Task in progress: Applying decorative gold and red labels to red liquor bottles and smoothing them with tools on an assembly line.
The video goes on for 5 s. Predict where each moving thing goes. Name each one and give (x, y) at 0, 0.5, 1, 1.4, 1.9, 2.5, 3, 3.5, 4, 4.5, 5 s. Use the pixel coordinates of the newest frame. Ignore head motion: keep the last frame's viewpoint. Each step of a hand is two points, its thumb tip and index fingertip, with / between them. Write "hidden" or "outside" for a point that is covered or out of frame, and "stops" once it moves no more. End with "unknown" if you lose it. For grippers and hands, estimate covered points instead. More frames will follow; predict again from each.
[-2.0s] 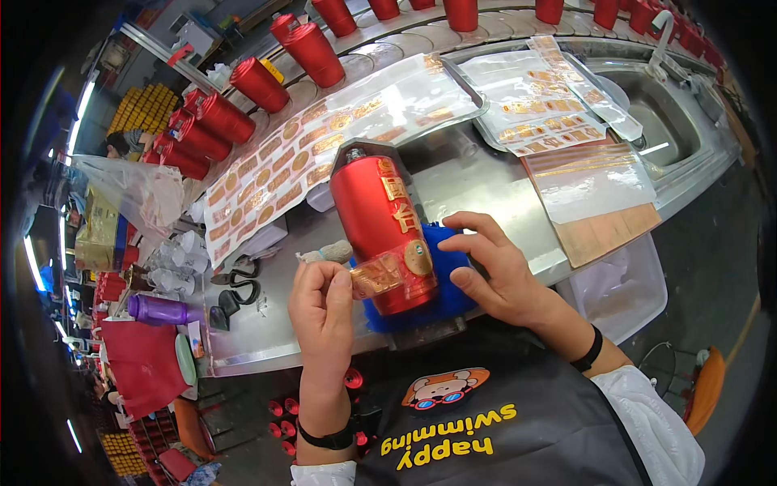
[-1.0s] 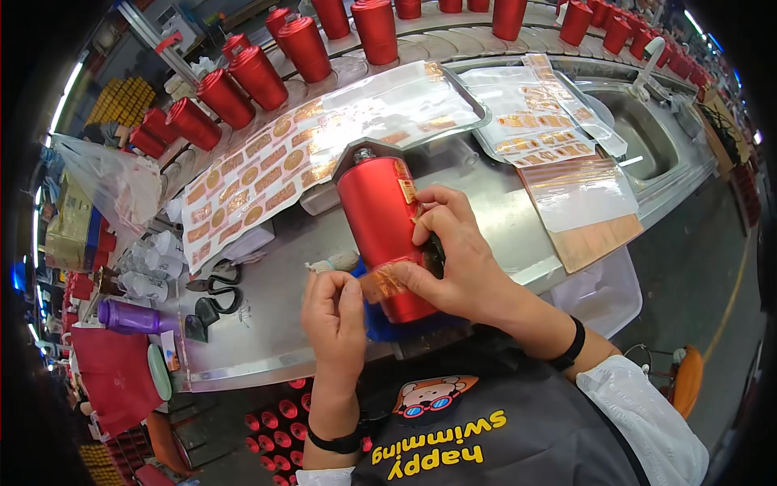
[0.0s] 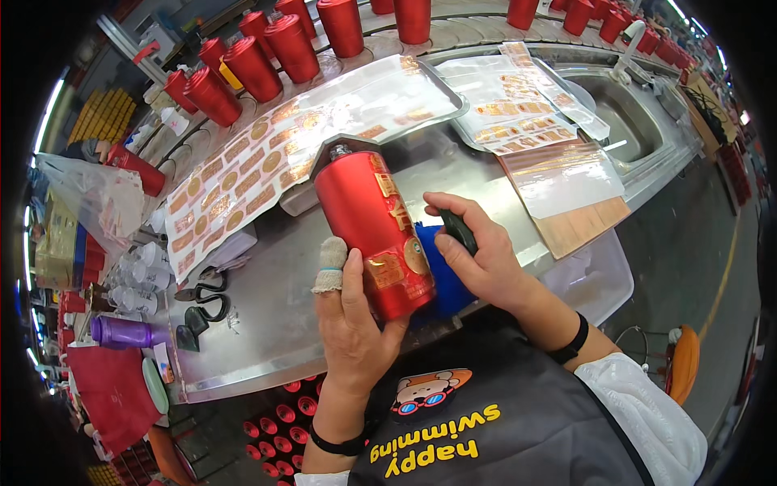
green scraper with black grip: (458, 231) (457, 244) (461, 255) (416, 297) (428, 320) (425, 226) (443, 236) (450, 241) (440, 227) (429, 211) (425, 196)
left hand: (411, 299)/(351, 251) (403, 311)/(331, 253) (381, 290)/(326, 235) (378, 299)/(326, 235) (395, 302)/(349, 250) (404, 305)/(341, 261) (408, 300)/(346, 258) (394, 309)/(327, 266) (382, 313)/(330, 262) (374, 310)/(333, 264) (371, 312)/(328, 263)
right hand: (435, 243)/(433, 202) (452, 244)/(457, 226) (449, 265)/(451, 248) (445, 310)/(424, 296) (448, 321)/(433, 314) (422, 233)/(424, 213) (438, 233)/(436, 222) (442, 235)/(437, 219) (440, 227)/(414, 203) (432, 252)/(414, 236) (427, 206)/(404, 188)

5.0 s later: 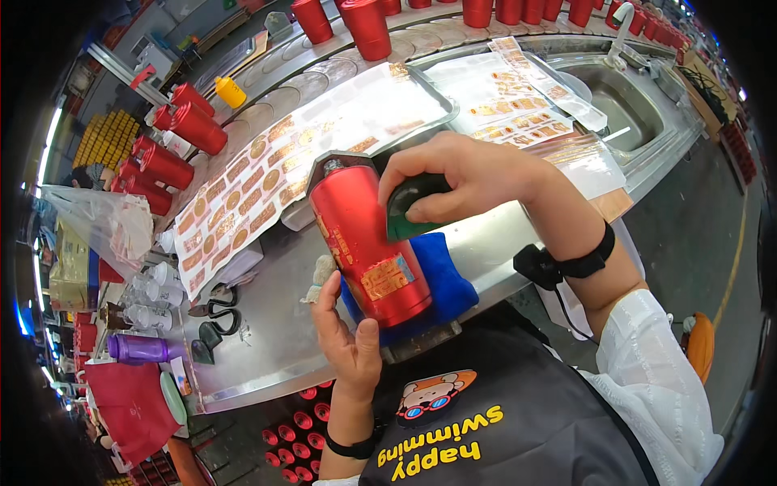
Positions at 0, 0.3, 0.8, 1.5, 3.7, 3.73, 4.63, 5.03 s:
gold and red label strip: (385, 278) (385, 277) (384, 279) hidden (397, 268) (397, 268) (393, 273) (398, 269)
green scraper with black grip: (413, 207) (399, 211) (391, 212) (412, 201) (449, 241) (449, 242) (441, 253) (453, 252)
right hand: (415, 216)/(392, 200) (407, 222)/(375, 217) (402, 221)/(370, 227) (425, 212)/(386, 208) (424, 256)/(427, 254) (424, 256)/(427, 254) (414, 267)/(418, 266) (427, 259)/(430, 261)

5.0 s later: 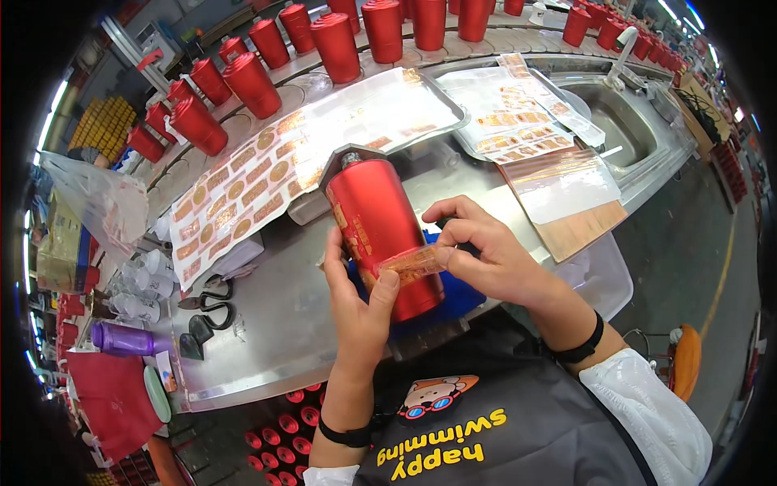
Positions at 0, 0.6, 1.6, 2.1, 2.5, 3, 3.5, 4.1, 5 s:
green scraper with black grip: (466, 249) (459, 246) (461, 247) (458, 247) (457, 247) (457, 247) (463, 246) (460, 247) (460, 233)
left hand: (392, 269)/(342, 229) (393, 260)/(341, 226) (382, 260)/(340, 225) (384, 262)/(342, 225) (385, 254)/(342, 223) (395, 248)/(340, 217) (396, 277)/(338, 228) (393, 255)/(340, 221) (400, 270)/(331, 229)
right hand: (442, 255)/(443, 257) (426, 256)/(435, 253) stops

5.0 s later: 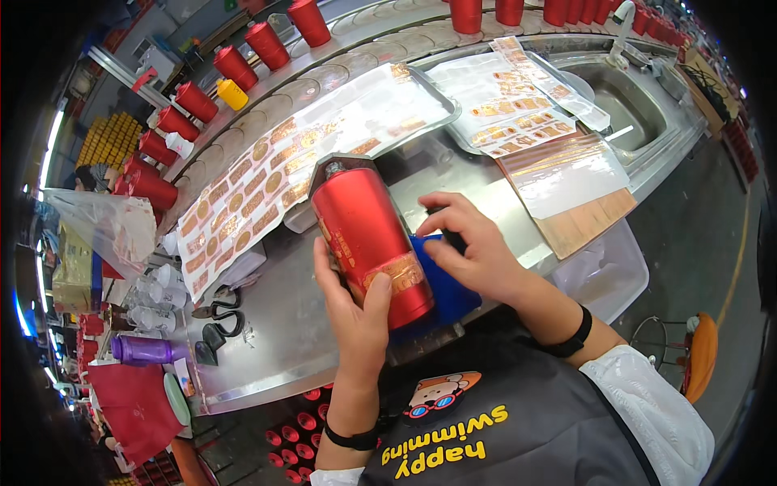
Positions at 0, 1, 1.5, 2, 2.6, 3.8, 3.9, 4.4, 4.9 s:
gold and red label strip: (399, 273) (384, 278) (388, 278) (385, 281) (383, 275) (386, 282) (391, 281) (379, 275) (381, 281)
green scraper with black grip: (450, 236) (446, 262) (448, 263) (433, 262) (434, 272) (416, 266) (422, 259) (441, 231) (415, 291)
left hand: (387, 279)/(322, 239) (419, 315)/(356, 262) (418, 317)/(370, 264) (418, 322)/(363, 270) (424, 324)/(378, 274) (414, 321)/(372, 282) (413, 322)/(373, 284) (427, 317)/(413, 283) (407, 315)/(342, 279)
right hand: (424, 250)/(424, 240) (441, 260)/(432, 238) (442, 265)/(432, 244) (435, 260)/(423, 236) (435, 274)/(423, 250) (417, 269)/(405, 241) (422, 263)/(409, 233) (438, 243)/(434, 217) (410, 283)/(396, 263)

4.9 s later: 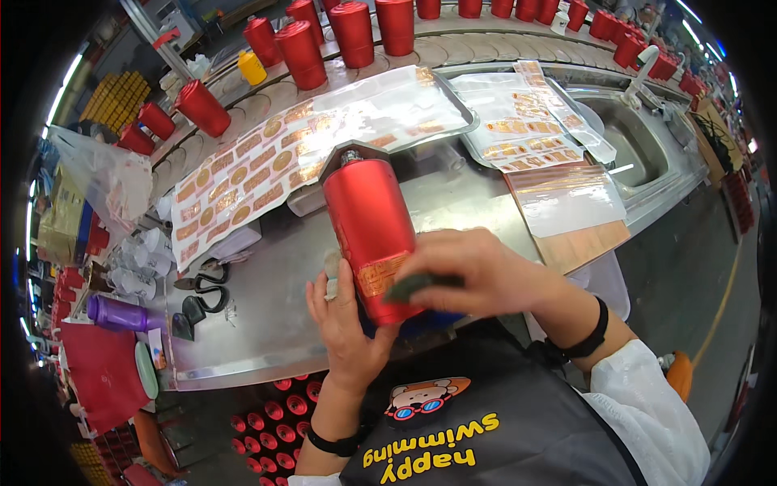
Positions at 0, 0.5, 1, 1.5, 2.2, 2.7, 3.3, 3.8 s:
green scraper with black grip: (420, 287) (405, 293) (415, 216) (378, 211) (428, 316) (445, 258) (427, 238) (429, 251)
left hand: (402, 312)/(342, 266) (400, 314)/(343, 265) (400, 313)/(339, 261) (406, 312)/(346, 263) (404, 310)/(347, 261) (419, 309)/(406, 276) (392, 278)/(335, 237) (372, 271)/(342, 226)
right hand: (415, 278)/(405, 256) (434, 306)/(417, 299) (413, 255)/(406, 231) (380, 235)/(380, 213) (437, 312)/(428, 294) (442, 255)/(444, 243) (426, 257)/(419, 210) (407, 268)/(403, 220)

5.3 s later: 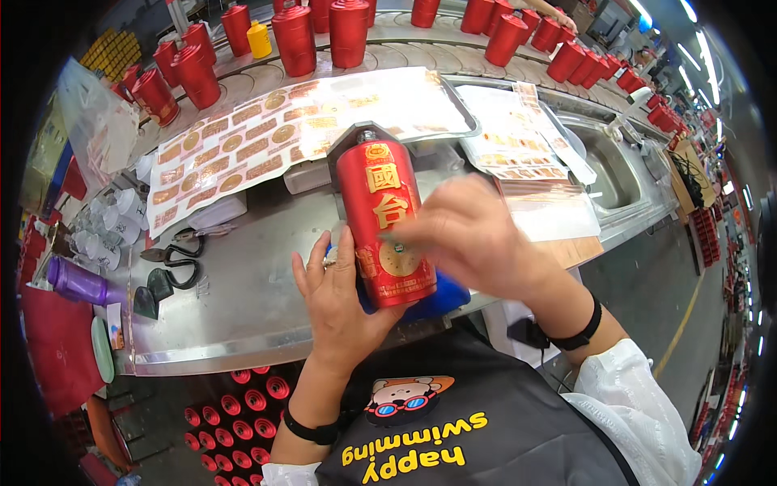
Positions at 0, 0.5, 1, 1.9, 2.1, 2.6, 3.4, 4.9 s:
green scraper with black grip: (398, 237) (432, 300) (435, 326) (447, 233) (456, 235) (458, 243) (460, 238) (447, 249)
left hand: (408, 296)/(348, 230) (403, 297)/(344, 229) (405, 297)/(343, 226) (407, 299)/(349, 233) (382, 292)/(343, 240) (360, 250)/(354, 251) (347, 247)/(344, 242) (364, 261)/(358, 270)
right hand: (423, 251)/(409, 228) (459, 308)/(442, 293) (452, 320)/(441, 305) (445, 237)/(444, 219) (452, 237)/(450, 220) (456, 242)/(454, 229) (461, 235)/(457, 214) (449, 241)/(439, 214)

